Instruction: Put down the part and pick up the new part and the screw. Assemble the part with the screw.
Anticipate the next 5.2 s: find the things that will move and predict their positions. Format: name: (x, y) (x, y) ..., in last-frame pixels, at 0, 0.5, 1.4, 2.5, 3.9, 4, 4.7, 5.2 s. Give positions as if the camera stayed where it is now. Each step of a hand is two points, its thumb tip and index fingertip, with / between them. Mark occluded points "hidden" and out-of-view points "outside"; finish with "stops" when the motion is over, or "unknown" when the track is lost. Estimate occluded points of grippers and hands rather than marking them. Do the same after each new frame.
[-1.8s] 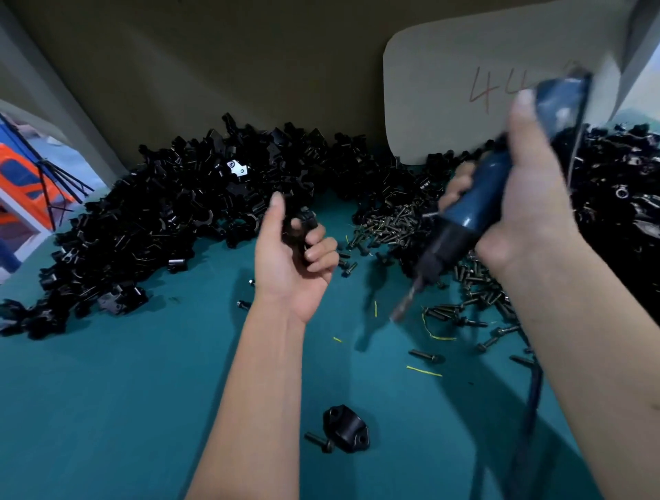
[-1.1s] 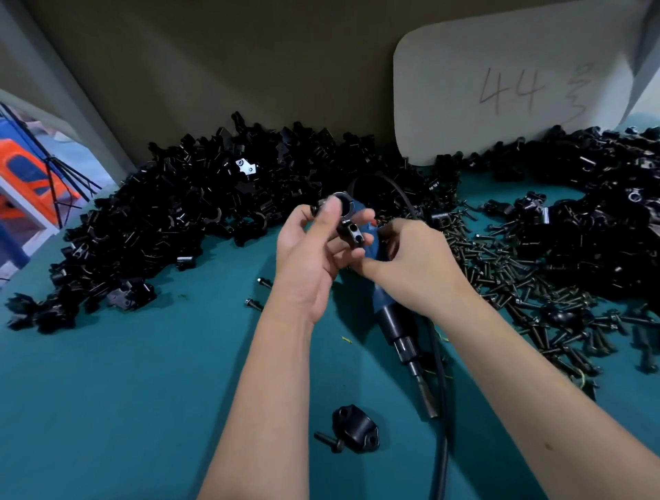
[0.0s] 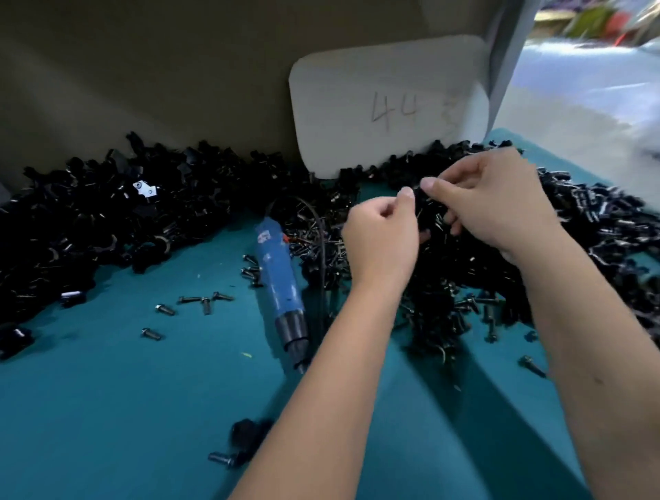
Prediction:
black clamp half with socket: hidden hidden hidden (256, 229) (259, 217) (269, 221) (285, 223) (290, 236)
black clamp half: hidden hidden hidden (347, 204) (334, 190) (324, 199) (300, 209) (300, 220)
left hand: (403, 190)/(408, 233) (381, 244)/(390, 235) (306, 217)/(307, 197) (270, 239)/(253, 217) (253, 227)/(258, 200) (263, 227)/(271, 198) (298, 218)/(291, 202) (297, 231)/(294, 221)
right hand: (423, 179)/(436, 195) (406, 198)/(386, 189) (356, 221)/(349, 201) (344, 188)/(329, 184) (335, 206)/(330, 193) (323, 218)/(321, 199) (307, 230)/(301, 197) (308, 242)/(306, 221)

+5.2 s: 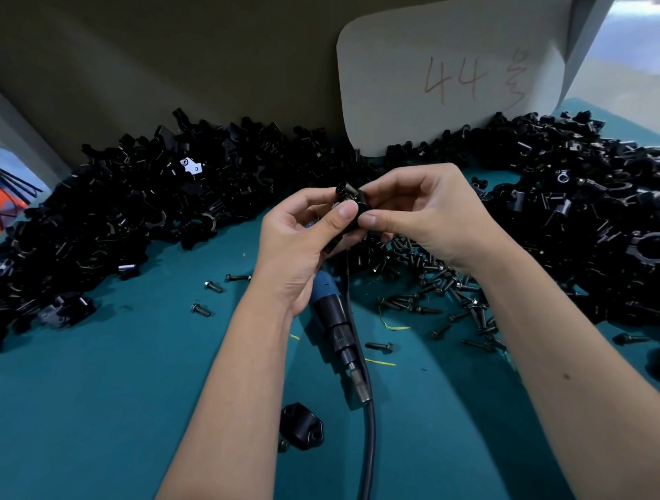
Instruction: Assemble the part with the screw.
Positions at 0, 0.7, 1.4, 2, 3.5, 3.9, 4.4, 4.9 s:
black clamp half with socket: (343, 214) (314, 209) (328, 209) (342, 216) (330, 207) (336, 210) stops
black clamp half: (354, 197) (325, 192) (338, 197) (348, 204) (338, 195) (342, 188) (346, 194) (349, 191)
dark metal screw: hidden hidden hidden (347, 197) (326, 183) (327, 176) (333, 184) (332, 181)
left hand: (352, 209)/(347, 199) (319, 192)/(315, 188) (336, 198)/(326, 195) (358, 217)/(349, 207) (351, 214)/(341, 199) (350, 201)/(348, 188) (360, 204)/(357, 191) (359, 204)/(356, 193)
right hand: (362, 221)/(359, 199) (378, 272)/(371, 260) (389, 199)/(393, 201) (354, 194)/(364, 200) (355, 188)/(363, 181) (359, 165)/(346, 179) (355, 175)/(351, 183) (366, 168)/(358, 180)

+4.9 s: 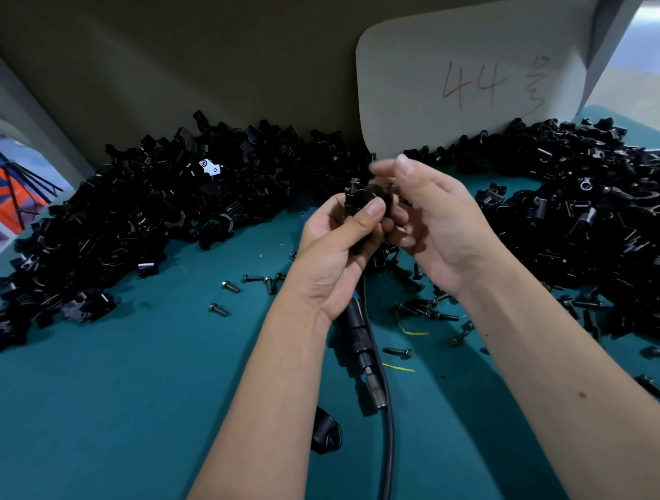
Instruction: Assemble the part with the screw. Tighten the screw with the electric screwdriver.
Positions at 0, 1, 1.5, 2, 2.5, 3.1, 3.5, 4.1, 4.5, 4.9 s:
blue electric screwdriver: (353, 309) (353, 309) (353, 309) (353, 309) (353, 309) (353, 309) (353, 309) (353, 309) (342, 291) (348, 277)
black clamp half with socket: (361, 214) (386, 200) (391, 200) (388, 195) (383, 198) (395, 202) (363, 202) (361, 221) (291, 227) (248, 231)
black clamp half: (370, 195) (399, 203) (401, 205) (400, 204) (395, 204) (405, 209) (379, 194) (368, 202) (292, 214) (253, 221)
left hand: (381, 208)/(376, 197) (395, 209)/(391, 199) (400, 210)/(395, 201) (401, 208)/(388, 187) (390, 210)/(384, 195) (401, 211)/(389, 197) (361, 195)/(363, 189) (353, 183)/(357, 200) (280, 198)/(289, 209) (239, 210)/(256, 226)
right hand: (390, 172)/(380, 184) (393, 180)/(399, 190) (392, 173)/(410, 198) (391, 165)/(414, 192) (384, 178)/(386, 184) (395, 165)/(415, 201) (383, 180)/(381, 179) (372, 184)/(384, 195) (328, 228)/(356, 239) (319, 259)/(348, 258)

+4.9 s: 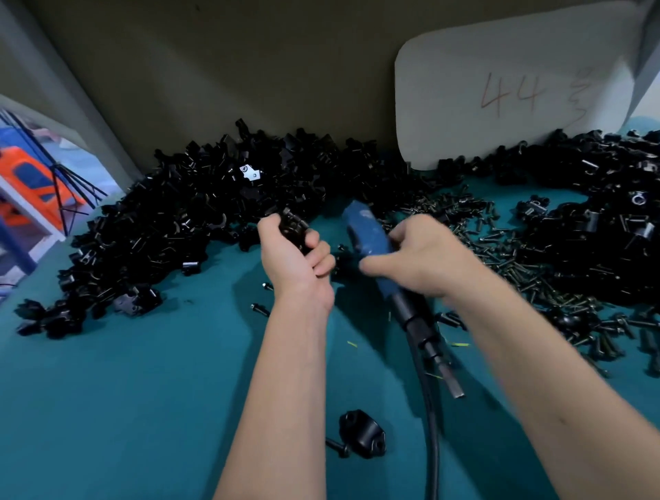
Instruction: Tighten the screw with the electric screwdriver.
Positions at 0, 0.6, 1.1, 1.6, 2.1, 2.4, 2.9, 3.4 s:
blue electric screwdriver: (394, 283) (490, 186) (517, 189) (505, 195) (497, 193) (496, 193) (497, 192) (513, 185)
black clamp half with socket: (292, 235) (364, 259) (367, 286) (368, 288) (367, 287) (366, 287) (370, 288) (366, 299)
black clamp half: (297, 226) (372, 253) (375, 283) (376, 285) (375, 284) (374, 284) (377, 284) (375, 299)
left hand: (283, 214)/(300, 230) (373, 235)/(365, 257) (380, 271)/(365, 275) (381, 273)/(368, 276) (376, 271)/(365, 275) (378, 271)/(367, 276) (380, 272)/(371, 280) (387, 285)/(385, 286)
right hand: (359, 265)/(387, 265) (514, 104)/(471, 134) (513, 115)/(523, 135) (502, 137)/(515, 148) (499, 133)/(515, 145) (500, 134)/(516, 146) (502, 129)/(519, 142) (539, 103)/(527, 121)

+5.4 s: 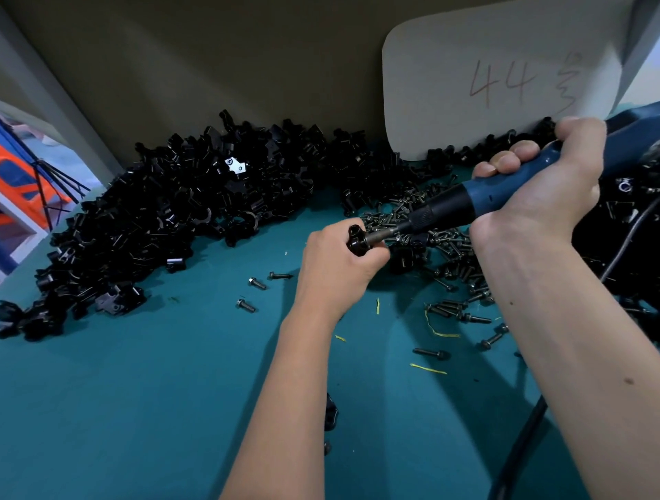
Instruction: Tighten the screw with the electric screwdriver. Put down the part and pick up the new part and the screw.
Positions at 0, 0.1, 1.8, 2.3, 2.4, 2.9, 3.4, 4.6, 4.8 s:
blue electric screwdriver: hidden hidden hidden hidden hidden (462, 195) (375, 283) (387, 275) (387, 275)
black clamp half with socket: (356, 242) (357, 243) (362, 246) (362, 247) (360, 244) (301, 238) (317, 230) (625, 198) hidden
black clamp half: (361, 242) (362, 243) (367, 246) (367, 247) (365, 245) (310, 227) (324, 222) (635, 200) hidden
left hand: (377, 247)/(360, 255) (378, 248)/(362, 256) (384, 250)/(360, 261) (385, 253)/(359, 264) (383, 250)/(359, 260) (296, 208)/(307, 234) (288, 202)/(318, 220) (610, 225)/(638, 216) (508, 219)/(528, 209)

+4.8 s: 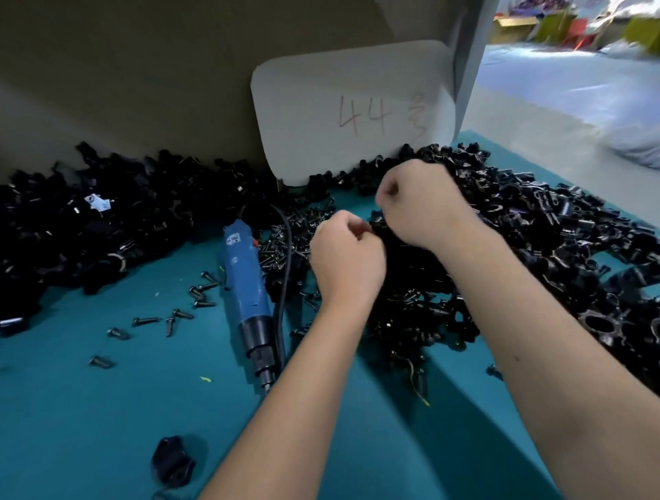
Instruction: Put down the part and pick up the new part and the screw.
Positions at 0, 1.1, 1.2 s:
left hand: (358, 239)/(371, 229) (135, 290)/(137, 276) (126, 292)/(139, 275)
right hand: (392, 200)/(379, 207) (217, 218)/(203, 220) (202, 233)/(208, 233)

